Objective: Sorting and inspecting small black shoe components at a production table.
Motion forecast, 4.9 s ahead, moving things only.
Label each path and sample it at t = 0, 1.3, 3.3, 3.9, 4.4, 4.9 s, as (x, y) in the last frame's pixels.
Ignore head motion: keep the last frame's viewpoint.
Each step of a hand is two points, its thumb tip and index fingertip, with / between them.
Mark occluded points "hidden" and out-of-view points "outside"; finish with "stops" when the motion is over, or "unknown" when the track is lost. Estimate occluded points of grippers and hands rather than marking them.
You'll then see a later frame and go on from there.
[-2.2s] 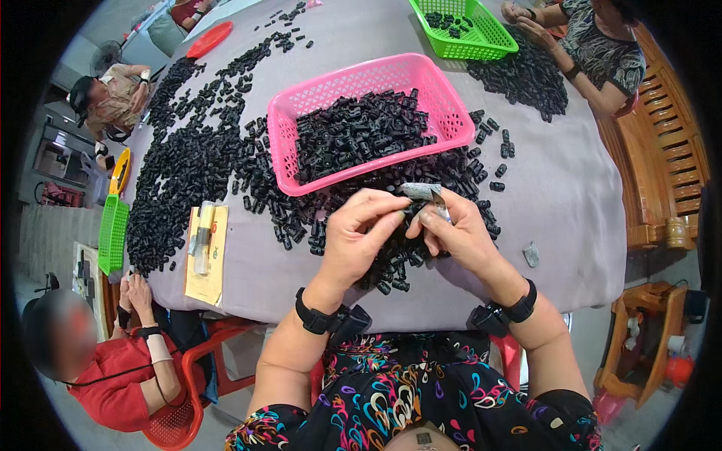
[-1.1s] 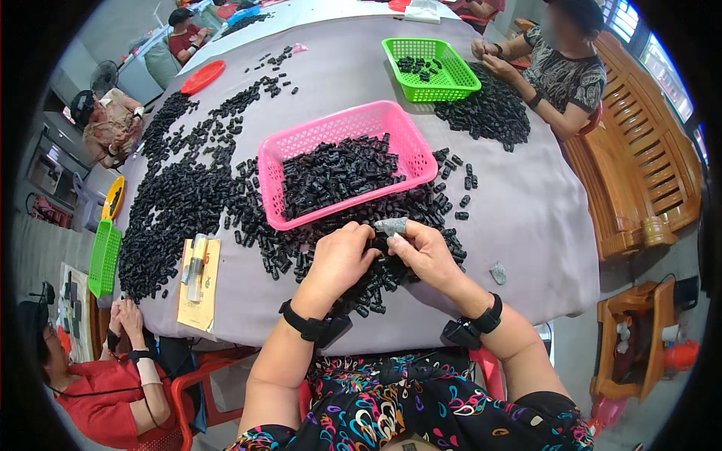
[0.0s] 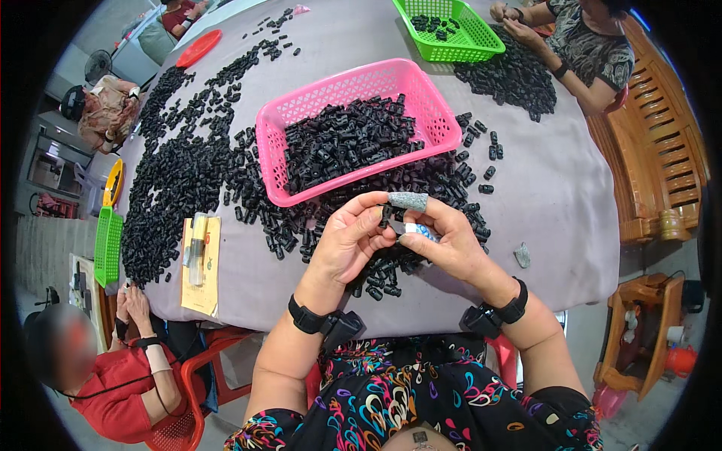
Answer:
small trimming knife with blue-white handle: (413, 229) (413, 229) (411, 234) (415, 217) (420, 215) (425, 214)
small black plastic component: (386, 215) (387, 219) (390, 227) (383, 209) (405, 213) (399, 222)
left hand: (372, 209)/(385, 195) (377, 211)/(388, 197) (382, 219)/(396, 200) (367, 204)/(378, 199) (395, 213)/(399, 211) (399, 228)/(404, 212)
right hand: (405, 237)/(397, 203) (404, 236)/(392, 208) (405, 241)/(392, 222) (408, 223)/(397, 207) (405, 227)/(397, 204) (412, 221)/(401, 204)

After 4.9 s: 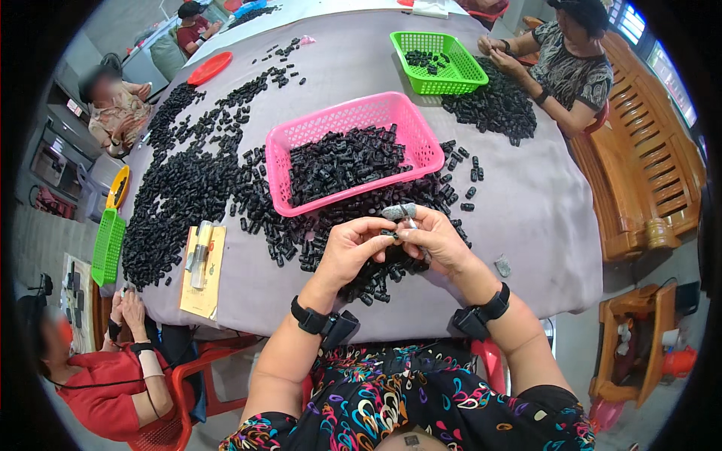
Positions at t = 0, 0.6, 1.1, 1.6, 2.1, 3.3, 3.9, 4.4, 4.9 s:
small trimming knife with blue-white handle: (413, 225) (415, 222) (423, 214) (418, 216) (404, 229) (406, 227) (405, 229) (403, 230) (400, 235)
left hand: (390, 238)/(395, 225) (336, 181)/(334, 162) (390, 231)/(391, 216) (384, 218)/(390, 205) (369, 214)/(380, 203) (377, 219)/(386, 210) (371, 213)/(380, 202) stops
right hand: (401, 232)/(392, 217) (402, 230)/(391, 210) (410, 216)/(402, 205) (406, 221)/(398, 207) (399, 235)/(392, 204) (401, 233)/(392, 216) (400, 236)/(390, 217) (398, 236)/(389, 209) (395, 240)/(387, 212)

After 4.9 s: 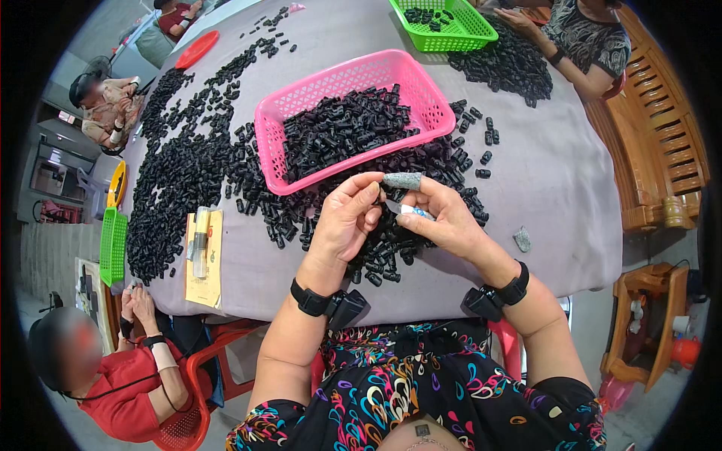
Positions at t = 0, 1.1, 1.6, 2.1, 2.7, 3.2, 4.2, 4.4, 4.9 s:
left hand: (369, 187)/(379, 175) (375, 188)/(383, 174) (377, 189)/(385, 175) (377, 189)/(386, 172) (377, 194)/(387, 171) (378, 190)/(385, 168) (379, 194)/(389, 170) (379, 191)/(389, 169) (380, 186)/(389, 165)

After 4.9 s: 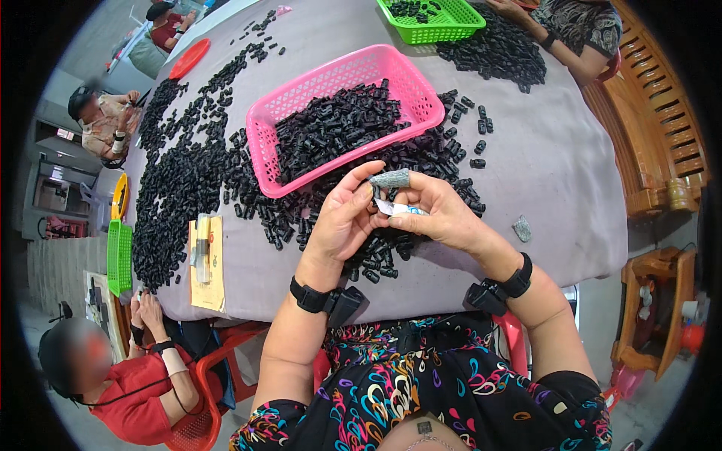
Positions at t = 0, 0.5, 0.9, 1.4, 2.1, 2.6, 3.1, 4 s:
small trimming knife with blue-white handle: (399, 210) (400, 201) (398, 210) (397, 209) (396, 214) (399, 203) (400, 211) (410, 197)
small black plastic component: (376, 195) (376, 199) (374, 195) (372, 196) (370, 194) (375, 200) (375, 206) (390, 211)
left hand: (369, 183)/(379, 161) (368, 191)/(382, 164) (367, 188)/(377, 160) (362, 189)/(379, 162) (361, 187)/(374, 160) (367, 190)/(382, 163) (363, 197)/(383, 165) (385, 202)/(396, 172)

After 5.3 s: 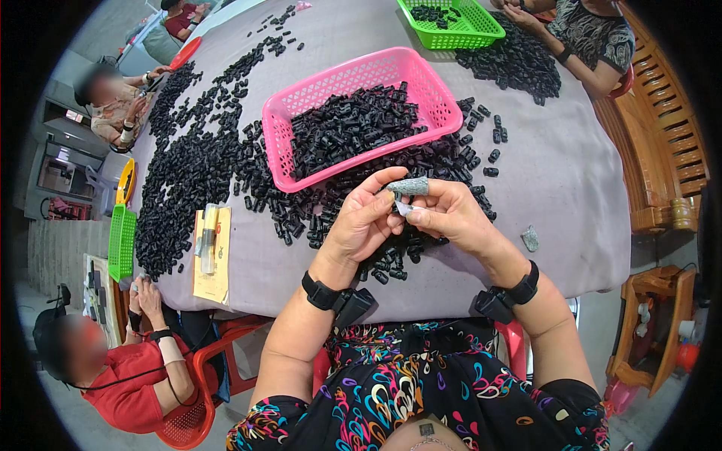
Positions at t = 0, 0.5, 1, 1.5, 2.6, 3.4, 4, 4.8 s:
small trimming knife with blue-white handle: (411, 210) (411, 203) (412, 211) (413, 212) (431, 185) (426, 185) (426, 188) (428, 195)
left hand: (388, 194)/(402, 169) (389, 196)/(403, 169) (386, 195)/(400, 166) (386, 195)/(399, 166) (357, 164)/(350, 140) (340, 147)/(338, 142) (398, 212)/(393, 197) (409, 196)/(416, 192)
right hand: (408, 211)/(393, 194) (409, 210)/(397, 199) (406, 214)/(394, 198) (406, 216)/(395, 199) (418, 191)/(411, 171) (415, 192)/(407, 175) (416, 195)/(407, 178) (419, 201)/(412, 178)

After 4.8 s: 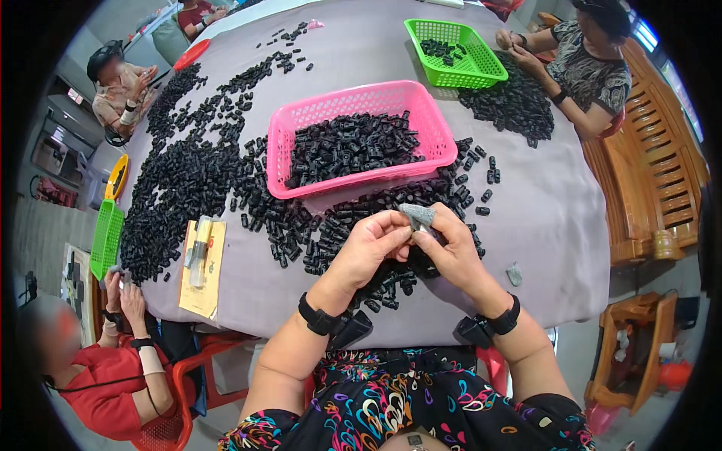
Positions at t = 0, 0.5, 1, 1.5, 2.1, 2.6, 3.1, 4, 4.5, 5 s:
small trimming knife with blue-white handle: (425, 230) (421, 230) (419, 237) (420, 234) (417, 243) (417, 240) (418, 243) (422, 231) stops
small black plastic component: (413, 227) (398, 222) (399, 224) (398, 224) (393, 224) (396, 226) (394, 228) (400, 230) (389, 218) (394, 218)
left hand: (407, 230)/(413, 227) (387, 215)/(396, 213) (387, 217)/(394, 207) (386, 218)/(393, 207) (383, 218)/(394, 204) (387, 220)/(397, 205) (386, 223)/(398, 203) (389, 225)/(403, 206) (377, 211)/(389, 202) (384, 216)/(395, 201)
right hand: (417, 235)/(411, 213) (414, 236)/(409, 218) (410, 243)/(407, 215) (412, 243)/(404, 213) (409, 252)/(401, 216) (409, 247)/(403, 217) (408, 252)/(401, 220) (412, 240)/(404, 218) unknown

